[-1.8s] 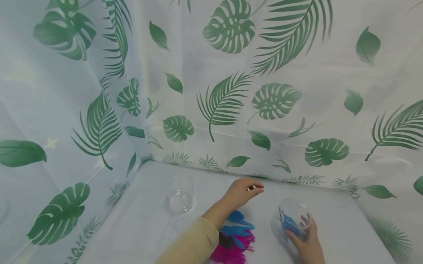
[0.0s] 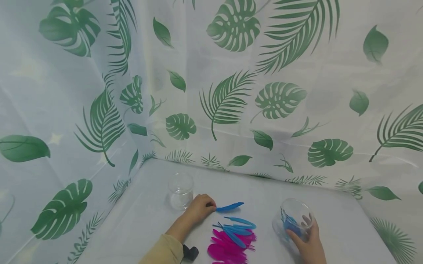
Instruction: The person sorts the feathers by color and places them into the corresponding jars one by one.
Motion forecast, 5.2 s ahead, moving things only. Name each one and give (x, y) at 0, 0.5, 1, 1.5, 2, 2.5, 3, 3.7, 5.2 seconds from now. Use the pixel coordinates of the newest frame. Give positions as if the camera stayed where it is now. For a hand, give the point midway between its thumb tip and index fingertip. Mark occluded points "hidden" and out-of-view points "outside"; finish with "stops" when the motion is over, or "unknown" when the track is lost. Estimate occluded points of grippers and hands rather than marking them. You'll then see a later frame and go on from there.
broad deep-blue feather: (229, 208) (236, 195) (240, 184) (249, 179) (264, 181) (274, 189) (285, 201) (297, 217) (294, 219)
left hand: (223, 207) (228, 197) (231, 186) (239, 180) (252, 179) (262, 184) (275, 194) (291, 209) (229, 218)

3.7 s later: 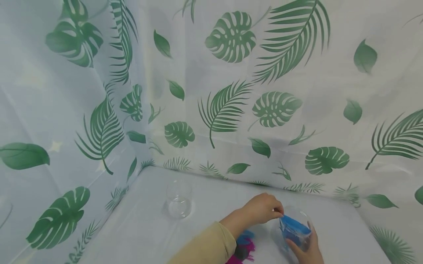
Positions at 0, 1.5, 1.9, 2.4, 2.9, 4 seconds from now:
light blue feather: (233, 247) (233, 247) (233, 248) (234, 248) (235, 238) (236, 234)
left hand: (289, 216) (228, 226) (226, 231) (226, 230) (226, 230) (225, 225)

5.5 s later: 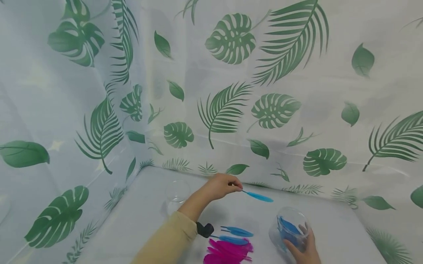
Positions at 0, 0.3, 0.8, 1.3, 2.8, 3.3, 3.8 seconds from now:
light blue feather: (259, 197) (275, 203) (286, 215) (291, 226) (291, 229) hidden hidden
left hand: (248, 189) (264, 193) (276, 204) (285, 214) (269, 198) (231, 213) (230, 227)

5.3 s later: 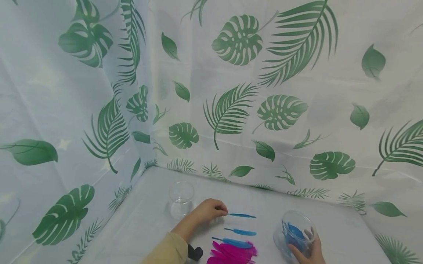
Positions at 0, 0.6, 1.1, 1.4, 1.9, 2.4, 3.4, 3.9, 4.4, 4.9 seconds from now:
thin blue feather: (242, 216) (250, 196) (266, 194) (278, 204) (293, 223) (296, 232) (295, 232) hidden hidden hidden
left hand: (234, 213) (242, 192) (258, 188) (269, 196) (284, 212) (297, 224) (285, 210) (255, 203) (236, 224) (235, 225)

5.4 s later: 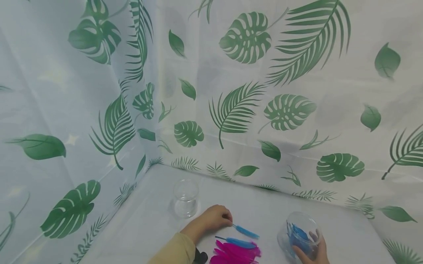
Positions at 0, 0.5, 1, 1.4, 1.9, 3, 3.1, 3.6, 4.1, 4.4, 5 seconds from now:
small light blue feather: (246, 232) (254, 212) (267, 198) (277, 204) (297, 222) (299, 233) (299, 233) hidden hidden hidden hidden
light blue feather with dark quill: (239, 243) (239, 243) (239, 243) (239, 243) (239, 243) (239, 243) (239, 243) (239, 243) (239, 243) (242, 241) (239, 229)
left hand: (238, 222) (245, 203) (257, 189) (269, 193) (289, 208) (300, 220) (296, 214) (249, 196) (235, 239) (232, 241) (232, 228)

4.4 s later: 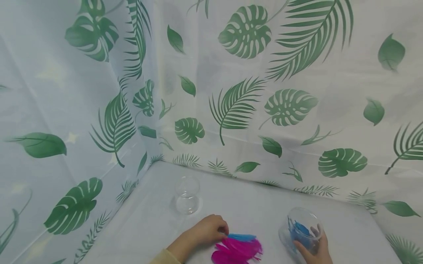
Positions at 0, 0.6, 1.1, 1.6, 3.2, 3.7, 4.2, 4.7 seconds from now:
light blue feather with dark quill: (241, 237) (239, 225) (242, 220) (247, 211) (305, 228) (306, 234) stops
left hand: (234, 237) (233, 225) (234, 218) (239, 209) (299, 219) (304, 222) (266, 209) (259, 247)

